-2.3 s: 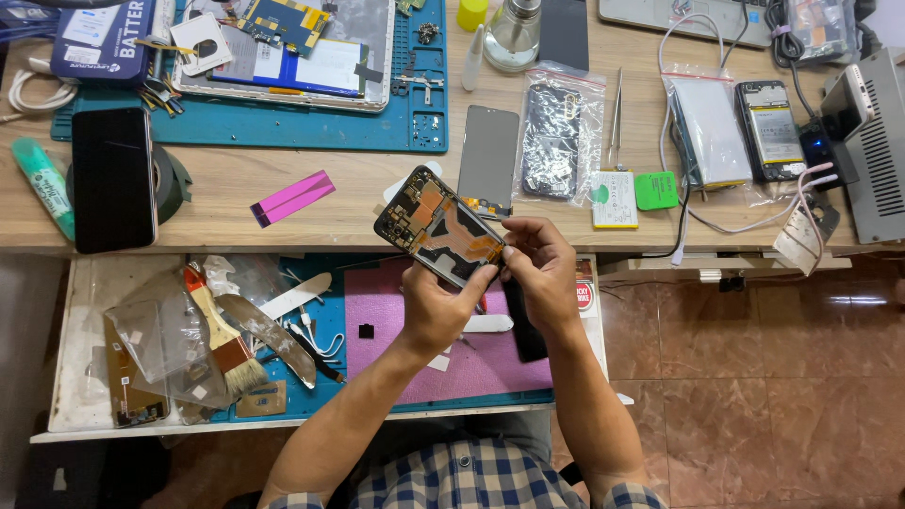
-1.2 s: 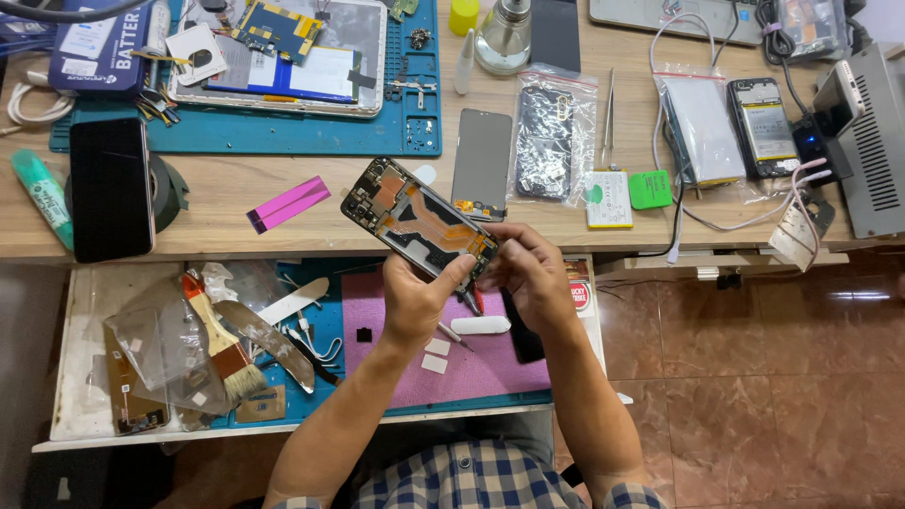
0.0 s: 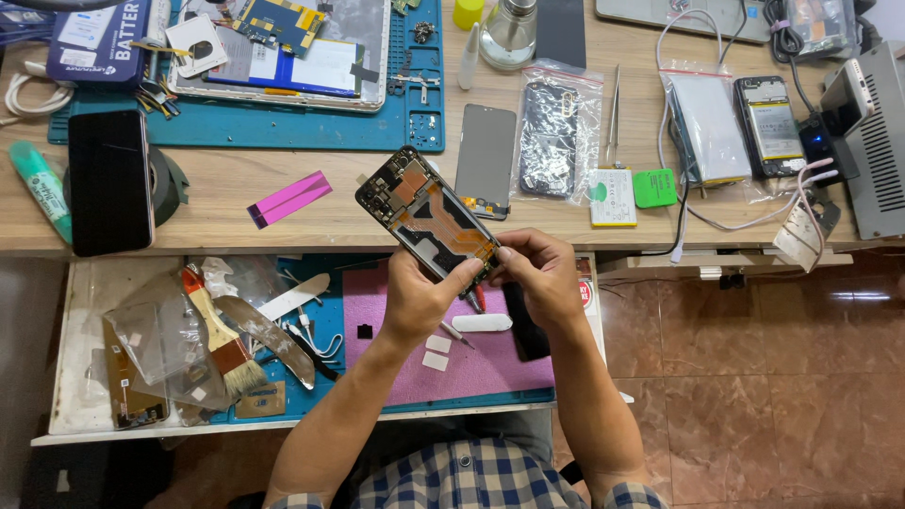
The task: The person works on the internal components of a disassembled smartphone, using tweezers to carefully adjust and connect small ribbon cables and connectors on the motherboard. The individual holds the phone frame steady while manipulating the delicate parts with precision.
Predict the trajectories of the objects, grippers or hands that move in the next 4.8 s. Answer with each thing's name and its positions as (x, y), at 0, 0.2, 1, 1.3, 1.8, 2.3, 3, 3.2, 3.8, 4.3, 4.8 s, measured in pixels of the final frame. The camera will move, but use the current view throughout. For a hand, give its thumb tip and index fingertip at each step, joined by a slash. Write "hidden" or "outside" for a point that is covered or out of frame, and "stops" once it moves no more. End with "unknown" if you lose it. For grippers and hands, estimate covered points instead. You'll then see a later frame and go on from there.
disassembled smartphone frame with orange ribbon cables: (427, 218) (428, 218) (428, 219) (427, 220) (426, 219) (425, 223) (430, 226) (429, 224) (431, 221) (422, 220) (469, 239)
left hand: (481, 264)/(466, 232) (480, 262)/(465, 231) (482, 264)/(467, 239) (485, 263)/(468, 237) (482, 262)/(467, 235) (489, 262)/(466, 233) (492, 268)/(470, 238) (490, 265)/(470, 235) (487, 266)/(473, 237) (479, 260)/(462, 231) (370, 262)/(457, 213)
right hand: (499, 251)/(493, 240) (502, 250)/(493, 239) (500, 247)/(493, 230) (504, 243)/(496, 226) (504, 248)/(490, 237) (497, 246)/(489, 233) (498, 248)/(493, 238) (499, 247)/(492, 238) (503, 249)/(497, 241) (488, 258)/(482, 238) (546, 229)/(544, 200)

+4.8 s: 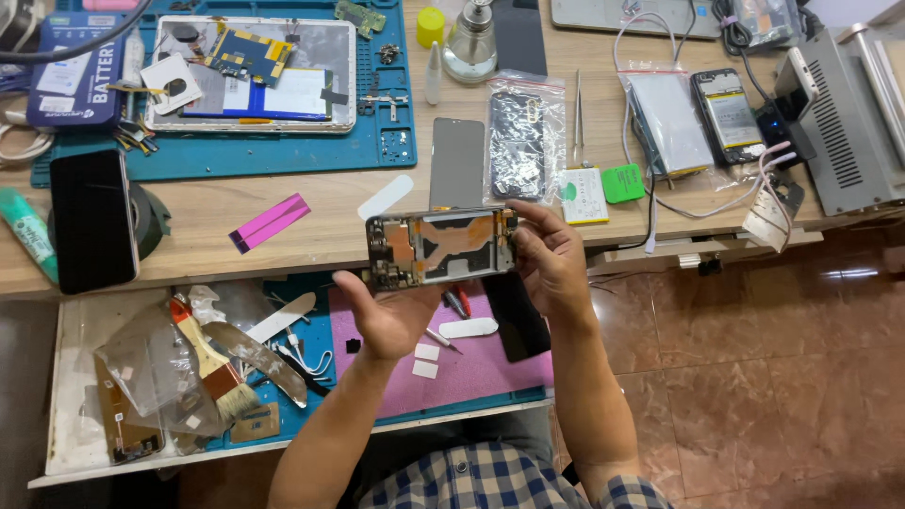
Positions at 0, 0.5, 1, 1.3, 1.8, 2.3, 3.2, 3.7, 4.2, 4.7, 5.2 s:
disassembled smartphone frame with orange ribbon cables: (443, 246) (478, 321) (476, 307) (472, 309) (470, 307) (474, 314) (477, 310) (475, 310) (474, 310) (469, 311) (460, 318)
left hand: (345, 275)/(426, 222) (473, 282)/(485, 271) (450, 263)/(463, 260) (452, 270)/(460, 268) (454, 269)/(465, 268) (457, 276)/(468, 275) (457, 271)/(469, 264) (457, 270)/(468, 264) (457, 272)/(468, 269) (456, 273)/(464, 274) (451, 272)/(456, 277)
right hand: (518, 231)/(515, 203) (501, 254)/(498, 223) (484, 255)/(479, 227) (478, 260)/(476, 235) (477, 260)/(476, 232) (476, 265)/(470, 247) (475, 261)/(475, 259) (472, 262)/(473, 258) (473, 260)/(473, 258) (467, 264)/(467, 262) (461, 269)/(465, 262)

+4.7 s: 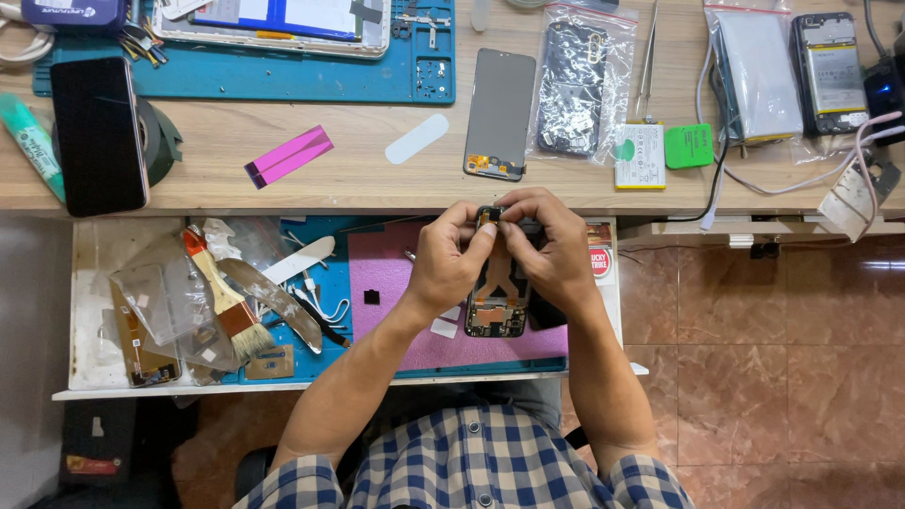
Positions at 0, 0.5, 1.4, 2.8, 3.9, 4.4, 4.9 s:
right hand: (503, 221)/(504, 219) (496, 226)/(501, 219) (510, 225)/(520, 178) (507, 226)/(516, 190) (508, 220)/(506, 214) (506, 219)/(504, 211) (498, 233)/(501, 225)

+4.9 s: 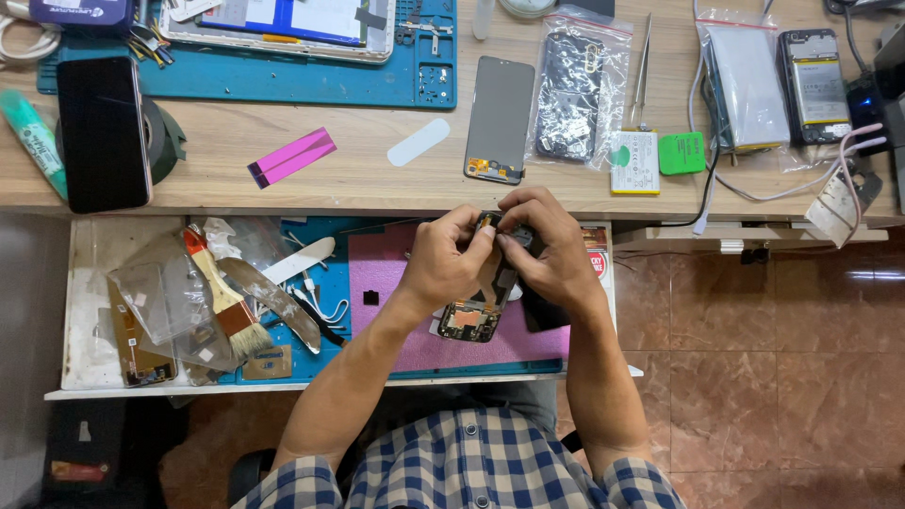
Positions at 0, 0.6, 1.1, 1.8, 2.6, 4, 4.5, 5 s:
right hand: (498, 235)/(501, 227) (504, 234)/(505, 231) (503, 231)/(506, 233) (513, 233)/(513, 208) (505, 222)/(502, 219) (508, 219)/(493, 219) stops

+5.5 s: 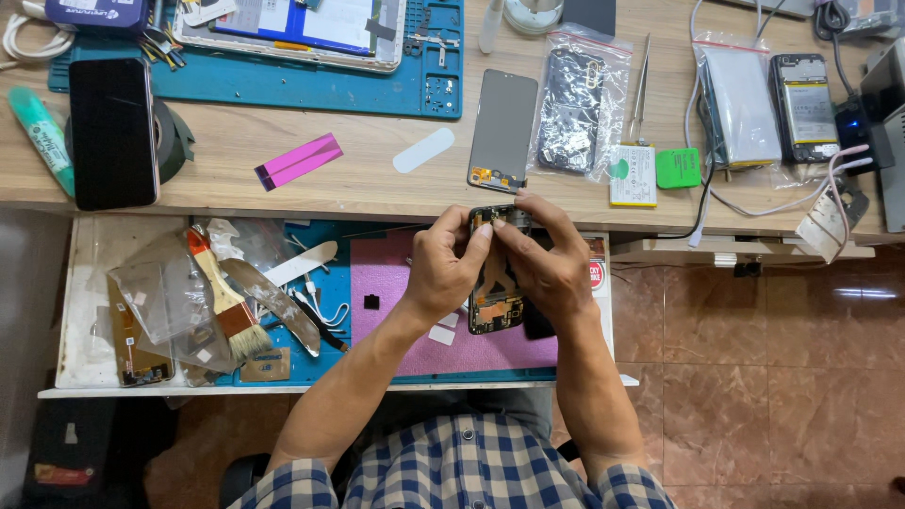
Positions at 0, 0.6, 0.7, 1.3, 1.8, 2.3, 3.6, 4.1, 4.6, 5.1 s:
right hand: (502, 230)/(494, 226) (503, 232)/(492, 227) (502, 230)/(494, 226) (504, 232)/(498, 221) (510, 235)/(520, 195) (501, 241)/(512, 205) stops

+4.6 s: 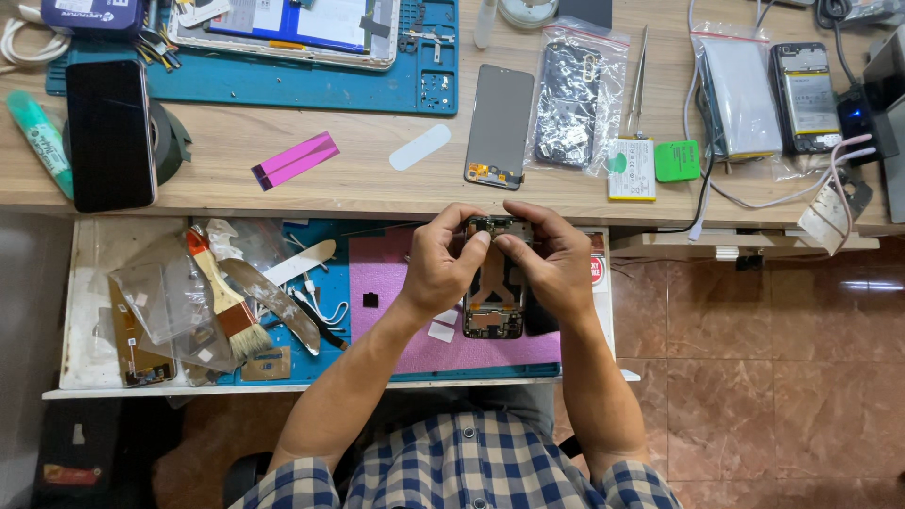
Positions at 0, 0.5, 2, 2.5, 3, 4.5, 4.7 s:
left hand: (484, 235)/(492, 224) (481, 234)/(490, 227) (483, 236)/(489, 228) (481, 238)/(487, 227) (484, 232)/(489, 225) (497, 235)/(499, 206) (496, 235)/(498, 206)

